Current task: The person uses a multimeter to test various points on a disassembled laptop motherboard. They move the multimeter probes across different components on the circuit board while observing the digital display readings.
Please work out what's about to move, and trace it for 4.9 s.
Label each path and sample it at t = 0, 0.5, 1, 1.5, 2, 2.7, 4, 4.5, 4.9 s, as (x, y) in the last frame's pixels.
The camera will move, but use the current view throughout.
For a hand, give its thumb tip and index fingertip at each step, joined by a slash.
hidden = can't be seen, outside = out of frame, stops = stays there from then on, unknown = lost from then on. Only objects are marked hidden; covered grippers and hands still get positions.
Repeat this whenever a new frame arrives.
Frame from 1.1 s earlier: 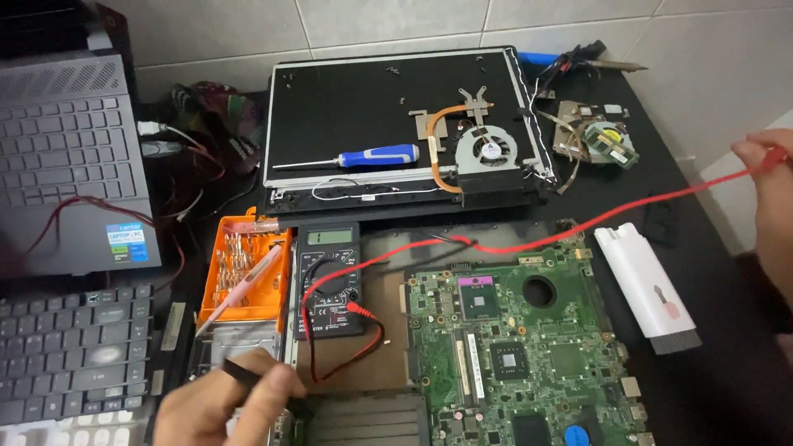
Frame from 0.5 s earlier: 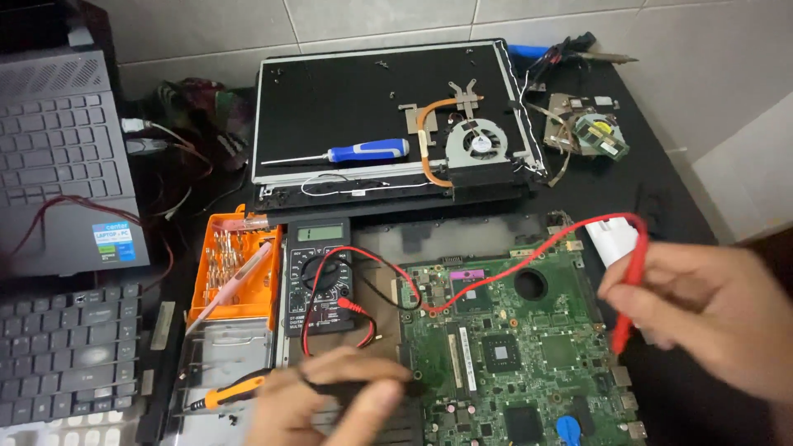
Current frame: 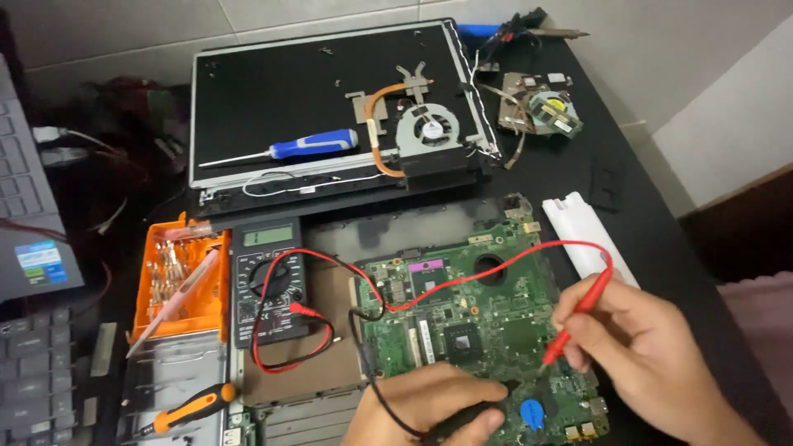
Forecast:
red multimeter probe: (576, 317) (569, 341) stops
left hand: (501, 416)/(506, 395) (494, 399)/(500, 407) (497, 406)/(502, 407) (498, 406)/(500, 407) (497, 404)/(500, 407) (497, 402)/(500, 405) (498, 402)/(501, 407) stops
right hand: (567, 319)/(559, 327) (562, 336)/(548, 346) (553, 343)/(547, 349) stops

